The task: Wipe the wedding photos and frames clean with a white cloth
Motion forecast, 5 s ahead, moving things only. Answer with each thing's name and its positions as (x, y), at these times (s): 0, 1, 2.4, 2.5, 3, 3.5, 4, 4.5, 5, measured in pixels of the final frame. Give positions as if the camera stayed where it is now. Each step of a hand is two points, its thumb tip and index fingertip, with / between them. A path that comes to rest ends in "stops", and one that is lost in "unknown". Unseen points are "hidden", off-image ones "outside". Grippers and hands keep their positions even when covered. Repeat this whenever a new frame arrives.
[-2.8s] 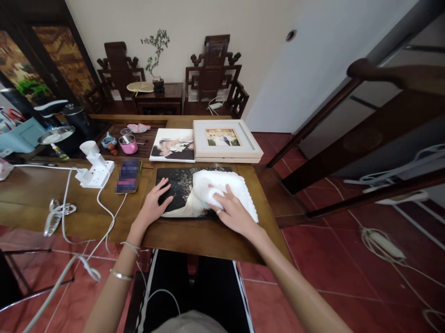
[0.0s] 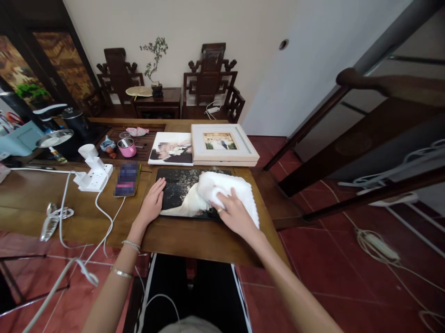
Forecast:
white cloth: (227, 191) (208, 190) (219, 179) (219, 172) (229, 214) (220, 173) (226, 215) (215, 171) (217, 213)
right hand: (216, 205)/(213, 209) (197, 197)/(197, 203) (215, 185)/(221, 192) (214, 180)/(218, 186) (230, 239)/(226, 248) (211, 187)/(217, 191) (226, 240)/(227, 248) (206, 180)/(217, 183) (215, 235)/(213, 243)

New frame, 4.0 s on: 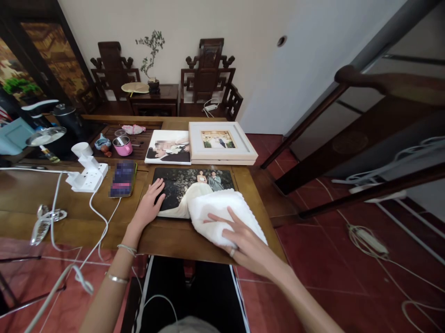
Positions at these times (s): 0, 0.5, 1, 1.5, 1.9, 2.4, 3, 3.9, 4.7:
white cloth: (224, 216) (213, 171) (216, 214) (201, 172) (208, 211) (193, 173) (201, 205) (206, 194) (227, 180)
right hand: (225, 241)/(225, 250) (204, 179)/(215, 183) (213, 236)/(212, 244) (190, 181)/(192, 186) (200, 230)/(196, 233) (182, 183)/(180, 184) (194, 220)/(189, 222) (197, 204)/(197, 211) (222, 188)/(220, 194)

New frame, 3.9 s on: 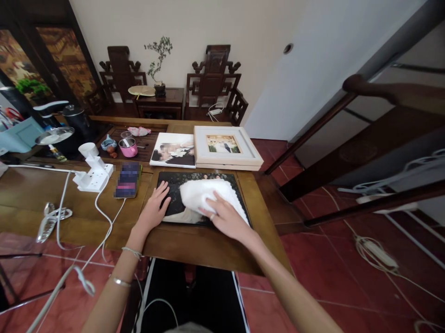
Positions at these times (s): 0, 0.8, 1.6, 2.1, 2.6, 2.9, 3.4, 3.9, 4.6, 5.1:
white cloth: (211, 198) (233, 185) (229, 179) (236, 223) (229, 180) (240, 229) (224, 179) (225, 222) (216, 201) (217, 186)
right hand: (201, 208)/(202, 215) (228, 193)/(225, 198) (222, 186)/(231, 194) (234, 242)/(242, 254) (225, 189)/(236, 197) (237, 248)/(243, 261) (218, 187)/(227, 195) (221, 246)/(222, 255) (208, 217)/(212, 225) (207, 194)/(214, 202)

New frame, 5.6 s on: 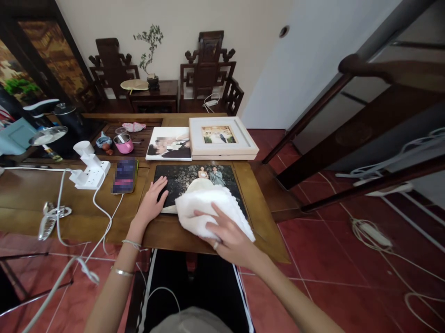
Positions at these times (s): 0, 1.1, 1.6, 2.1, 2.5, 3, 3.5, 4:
white cloth: (211, 212) (208, 188) (200, 188) (194, 175) (196, 193) (212, 178) (196, 204) (178, 168)
right hand: (206, 231)/(206, 238) (201, 200)/(199, 206) (192, 202)/(188, 207) (182, 184)/(180, 185) (187, 208)/(180, 210) (197, 189)/(191, 189) (192, 225)/(188, 230) (162, 176)/(163, 169)

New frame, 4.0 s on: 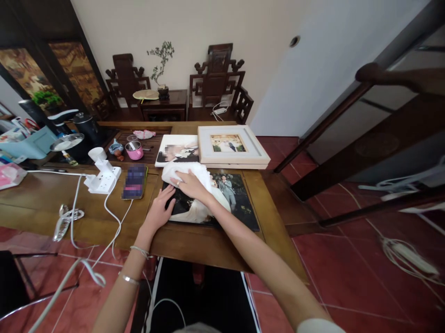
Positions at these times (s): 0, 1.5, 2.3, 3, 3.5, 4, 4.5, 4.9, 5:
white cloth: (186, 176) (232, 179) (225, 177) (218, 191) (216, 206) (213, 180) (218, 218) (208, 175) (208, 179)
right hand: (171, 183)/(171, 176) (226, 184)/(230, 192) (218, 182)/(222, 190) (209, 199)/(217, 207) (205, 219)/(209, 227) (219, 199)/(194, 190) (231, 248)/(200, 244) (211, 192)/(190, 184) (212, 197)/(190, 189)

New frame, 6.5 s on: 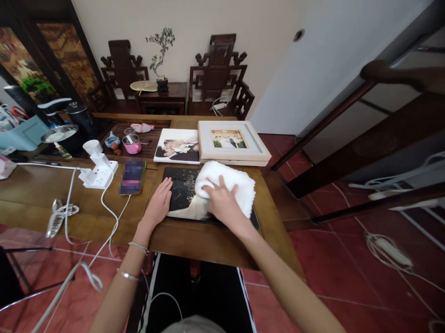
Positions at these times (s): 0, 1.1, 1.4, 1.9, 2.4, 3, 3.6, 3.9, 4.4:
white cloth: (225, 184) (188, 173) (234, 174) (241, 228) (231, 183) (227, 181) (225, 213) (221, 175) (221, 211)
right hand: (219, 204)/(200, 192) (187, 189)/(171, 180) (238, 194)/(220, 188) (261, 264)/(238, 266) (232, 203)/(213, 197) (232, 201)/(212, 196) (237, 241)/(211, 237) (217, 192)/(200, 184) (232, 241)/(208, 238)

